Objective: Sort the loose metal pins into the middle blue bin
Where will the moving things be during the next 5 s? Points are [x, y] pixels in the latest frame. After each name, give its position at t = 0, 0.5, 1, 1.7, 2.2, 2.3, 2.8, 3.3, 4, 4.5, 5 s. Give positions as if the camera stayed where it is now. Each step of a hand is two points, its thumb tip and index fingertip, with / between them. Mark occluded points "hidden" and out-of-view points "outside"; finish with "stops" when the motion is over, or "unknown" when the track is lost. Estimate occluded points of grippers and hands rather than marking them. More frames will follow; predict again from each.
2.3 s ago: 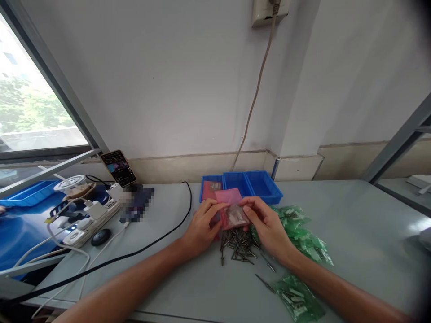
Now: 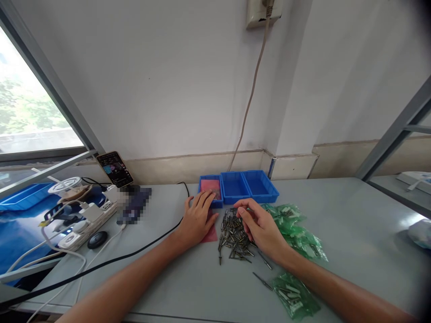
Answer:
pink plastic bag of parts: [210, 233] [210, 233] [210, 233] [210, 233] [205, 226] [205, 227] [214, 217] [222, 204] [227, 210] [232, 213] [222, 197]
left hand: [216, 213]/[217, 195] [201, 210]/[212, 192] [198, 196]/[196, 190] [194, 193]/[191, 187] [194, 193]/[191, 187] [194, 193]/[192, 187] [195, 198]/[202, 193] [216, 208]/[213, 204] [216, 217]/[223, 209] [219, 216]/[218, 215] [216, 210]/[217, 198]
right hand: [239, 207]/[235, 209] [226, 236]/[222, 241] [223, 247]/[221, 246] [221, 254]/[215, 247] [219, 256]/[207, 237] [219, 253]/[208, 235] [234, 223]/[218, 210] [241, 213]/[231, 211] [240, 211]/[235, 209] [238, 208]/[242, 212] [238, 205]/[240, 198]

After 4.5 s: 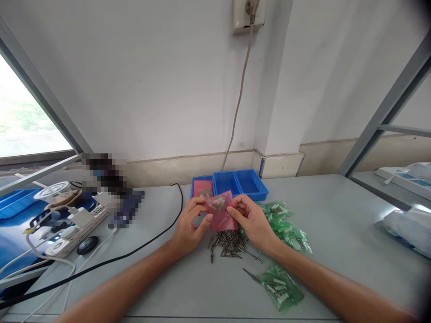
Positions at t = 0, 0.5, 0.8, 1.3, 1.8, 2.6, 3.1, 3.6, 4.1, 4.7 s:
pink plastic bag of parts: [221, 211] [212, 196] [203, 189] stops
bunch of loose metal pins: [228, 241] [228, 241] [228, 241] [228, 241] [228, 241] [223, 231] [222, 232] [220, 226] [219, 221] [219, 220]
left hand: [210, 215]/[210, 214] [207, 209]/[209, 197] [200, 197]/[200, 192] [210, 210]/[212, 193] [209, 211]/[211, 205] [222, 232]/[222, 215] [226, 249]/[224, 214] [218, 227]/[222, 214] [217, 224]/[221, 215] [215, 221]/[219, 217]
right hand: [228, 207]/[233, 210] [228, 203]/[231, 197] [230, 203]/[232, 196] [216, 236]/[218, 210] [221, 223]/[219, 208] [226, 220]/[222, 209] [227, 221]/[221, 213] [226, 220]/[221, 211] [224, 223]/[225, 221] [224, 220]/[226, 223]

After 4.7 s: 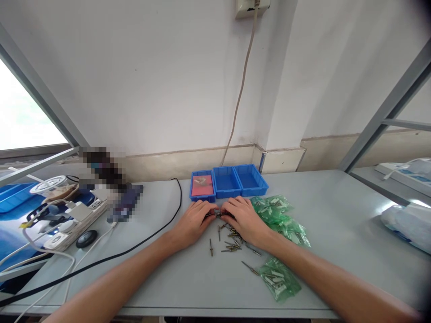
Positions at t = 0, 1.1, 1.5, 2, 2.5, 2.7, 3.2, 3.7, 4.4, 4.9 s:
bunch of loose metal pins: [219, 214] [218, 219] [218, 221] [218, 221] [217, 222] [218, 222] [215, 221] [216, 222] [215, 222] [220, 224]
left hand: [215, 216]/[218, 211] [213, 212]/[217, 206] [211, 211]/[216, 206] [210, 206]/[213, 201] [210, 207]/[214, 202] [211, 210]/[216, 205] [211, 212]/[217, 207] [211, 213]/[218, 207] [211, 213]/[216, 211] [215, 216]/[216, 212]
right hand: [224, 214]/[225, 217] [224, 206]/[222, 209] [225, 206]/[221, 209] [223, 208]/[221, 211] [223, 208]/[221, 212] [223, 209]/[220, 212] [222, 210]/[219, 214] [220, 213]/[218, 217] [220, 213]/[227, 220] [225, 206]/[225, 214]

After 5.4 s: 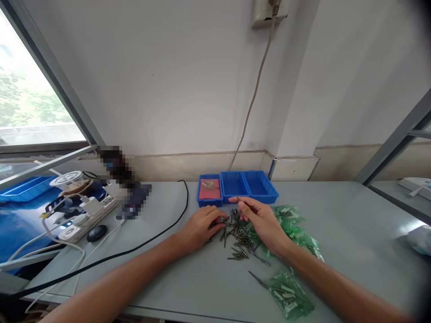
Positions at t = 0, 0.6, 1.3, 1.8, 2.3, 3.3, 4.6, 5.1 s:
right hand: [237, 202]/[231, 202] [240, 200]/[242, 201] [243, 197]/[240, 202] [238, 205]/[239, 207] [242, 198]/[239, 205] [236, 206]/[243, 207] [239, 200]/[238, 204] [242, 196]/[245, 206]

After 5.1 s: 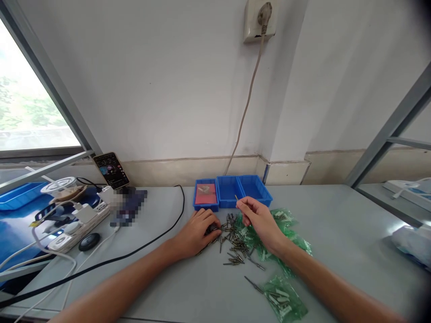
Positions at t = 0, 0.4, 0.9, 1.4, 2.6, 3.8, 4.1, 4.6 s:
left hand: [220, 232]/[219, 230] [221, 232]/[220, 229] [221, 232]/[220, 228] [217, 226]/[215, 226] [215, 222]/[214, 224] [214, 221]/[213, 221] [212, 221]/[214, 221] [210, 220]/[216, 220]
right hand: [237, 201]/[240, 211] [241, 199]/[243, 206] [239, 200]/[237, 203] [232, 226]/[227, 224] [234, 214]/[231, 219] [234, 210]/[236, 215] [233, 209]/[238, 211] [237, 205]/[234, 207]

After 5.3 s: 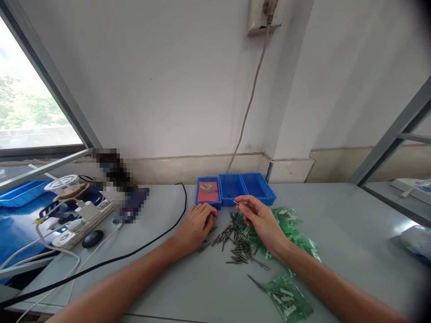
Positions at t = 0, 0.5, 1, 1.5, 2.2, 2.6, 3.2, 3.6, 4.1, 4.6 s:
single metal pin: [238, 204] [238, 205] [242, 199] [240, 199] [242, 198] [243, 197] [246, 197] [246, 196] [244, 199] [242, 199]
left hand: [211, 215]/[216, 218] [213, 215]/[216, 216] [216, 215]/[220, 216] [219, 221]/[214, 222] [219, 220]/[212, 224] [221, 221]/[215, 223] [220, 221]/[221, 224] [217, 218]/[222, 218] stops
right hand: [239, 203]/[236, 202] [238, 204]/[237, 205] [242, 199]/[238, 204] [240, 201]/[240, 205] [242, 200]/[243, 204] [243, 199]/[243, 203] [244, 199]/[245, 202] [244, 197]/[245, 202] [244, 198]/[245, 202] [243, 201]/[242, 204]

